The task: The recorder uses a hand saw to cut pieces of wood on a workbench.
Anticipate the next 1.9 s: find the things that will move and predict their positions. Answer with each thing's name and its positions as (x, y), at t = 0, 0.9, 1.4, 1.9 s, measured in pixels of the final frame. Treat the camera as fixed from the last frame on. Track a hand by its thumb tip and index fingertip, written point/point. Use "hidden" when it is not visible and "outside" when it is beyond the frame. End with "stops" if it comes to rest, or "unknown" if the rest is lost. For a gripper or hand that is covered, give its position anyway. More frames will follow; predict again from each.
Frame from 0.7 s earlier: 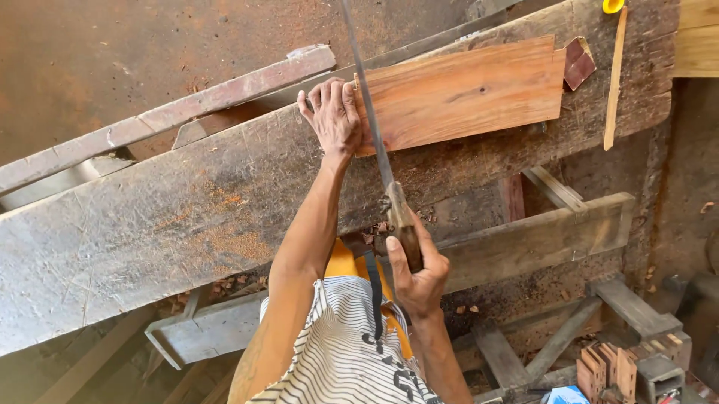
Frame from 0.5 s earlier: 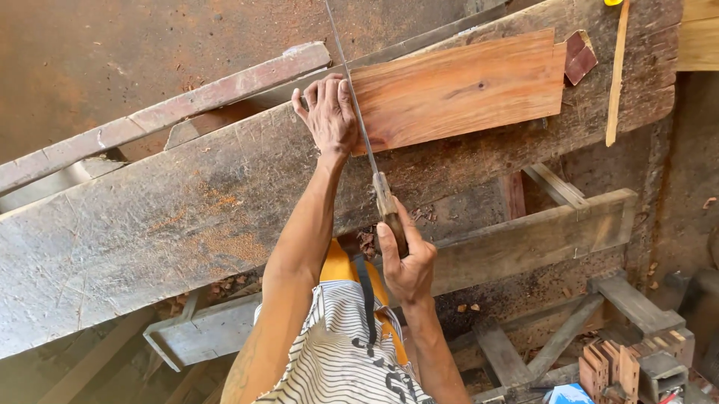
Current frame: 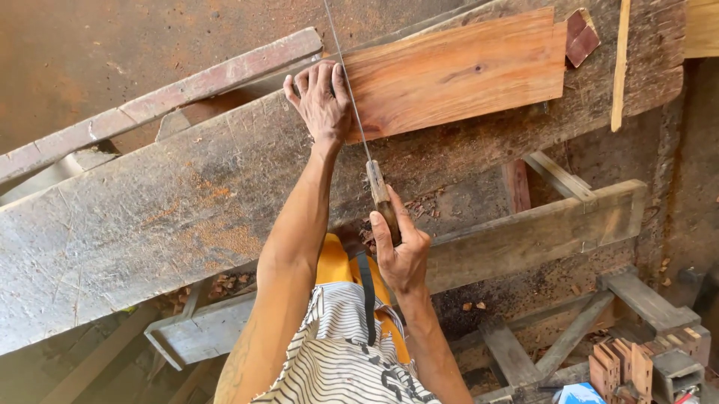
hand saw with wooden handle: (366, 148) (383, 209) (395, 175) (362, 133)
right hand: (377, 216)/(391, 186) (401, 286)/(411, 255) (408, 252)/(416, 221) (375, 193)/(385, 166)

